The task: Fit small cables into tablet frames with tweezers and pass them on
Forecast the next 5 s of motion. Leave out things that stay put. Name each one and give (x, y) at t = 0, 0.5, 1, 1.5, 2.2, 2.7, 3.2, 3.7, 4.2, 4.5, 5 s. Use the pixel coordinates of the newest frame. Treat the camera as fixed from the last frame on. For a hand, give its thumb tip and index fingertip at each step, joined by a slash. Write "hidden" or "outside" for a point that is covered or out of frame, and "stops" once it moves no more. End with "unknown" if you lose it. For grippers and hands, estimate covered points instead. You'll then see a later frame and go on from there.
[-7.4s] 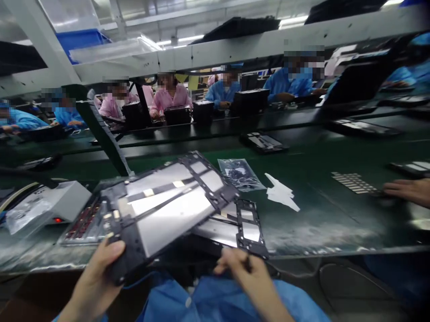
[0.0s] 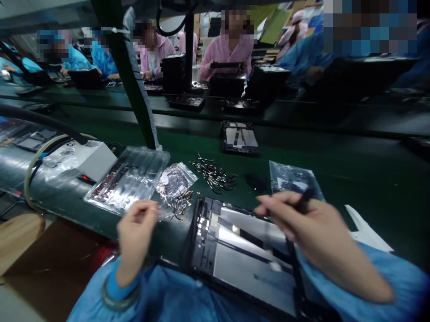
black tweezers: (299, 204) (274, 233) hidden hidden hidden hidden hidden (369, 303) (372, 303) (374, 305) (365, 301)
black tablet frame with silver panel: (249, 259) (249, 259) (249, 259) (249, 259) (249, 259) (249, 259) (253, 255) (244, 238) (215, 179) (220, 194) (226, 193)
black foam sheet: hidden hidden hidden hidden hidden hidden hidden (256, 291) (264, 254) (266, 264) (267, 265)
right hand: (260, 200)/(259, 212) (277, 222)/(266, 219) (278, 235)/(263, 223) (278, 233)/(265, 223) (297, 239)/(277, 227) (297, 239)/(277, 227) (330, 254)/(304, 233) (329, 274)/(318, 289) (325, 276)/(320, 281) (323, 280)/(320, 290) (320, 280)/(320, 293)

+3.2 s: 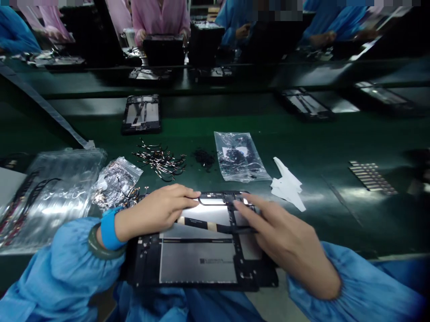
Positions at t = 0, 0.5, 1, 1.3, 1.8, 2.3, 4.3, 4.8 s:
black tweezers: hidden (285, 244) (286, 242) (288, 241) (283, 240) hidden (279, 187) (279, 183)
black tablet frame with silver panel: (200, 240) (193, 225) (146, 176) (158, 190) (155, 189) (193, 230) (136, 101) (136, 101)
black foam sheet: hidden (208, 271) (213, 231) (217, 237) (219, 238) (307, 202) hidden hidden
left hand: (185, 204)/(201, 202) (187, 177)/(177, 182) (185, 205)/(180, 222) (194, 222)/(178, 233) (195, 217)/(180, 227) (171, 179)/(167, 192) unknown
right hand: (256, 217)/(237, 203) (258, 232)/(255, 244) (256, 234)/(255, 236) (256, 236)/(257, 241) (254, 236)/(257, 244) (271, 231)/(247, 226) (260, 180)/(260, 178) (261, 176)/(261, 175)

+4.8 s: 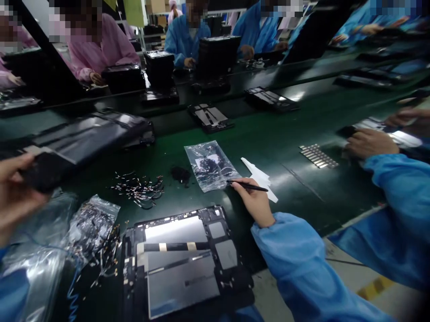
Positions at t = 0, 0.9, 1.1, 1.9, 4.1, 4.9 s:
black tweezers: (249, 186) (200, 209) (188, 211) (197, 212) hidden (129, 268)
thin black cable: hidden hidden hidden hidden (27, 258) (94, 254)
right hand: (233, 183)/(234, 182) (182, 219)/(187, 217) (171, 220)/(178, 220) (176, 222)/(180, 224) unknown

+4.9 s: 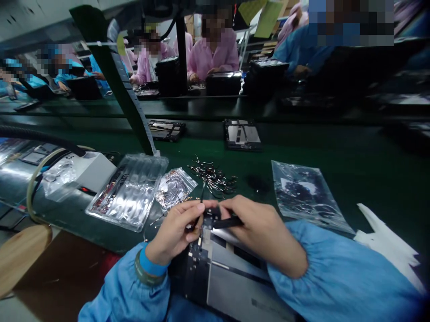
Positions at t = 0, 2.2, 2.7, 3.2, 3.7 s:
black tweezers: (227, 223) (254, 257) hidden hidden hidden
thin black cable: (202, 199) hidden hidden (263, 238) (264, 238)
left hand: (205, 203)/(212, 206) (152, 201)/(158, 190) (236, 236)/(249, 237) (235, 233)/(257, 234) (239, 234)/(258, 234)
right hand: (229, 206)/(223, 209) (271, 246)/(258, 235) (269, 246)/(262, 249) (307, 262)/(275, 244) (296, 258)/(274, 241)

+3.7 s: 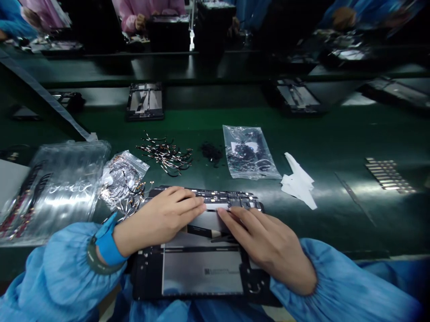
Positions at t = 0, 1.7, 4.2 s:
black tweezers: hidden (287, 251) (301, 187)
black tablet frame with silver panel: (202, 246) (151, 184) hidden
black tablet frame with silver panel: (146, 101) (146, 101) (161, 113)
left hand: (189, 214)/(207, 208) (188, 216)/(171, 226) (124, 120)/(125, 117)
right hand: (237, 221)/(221, 210) (255, 249)/(244, 246) (277, 178)/(280, 178)

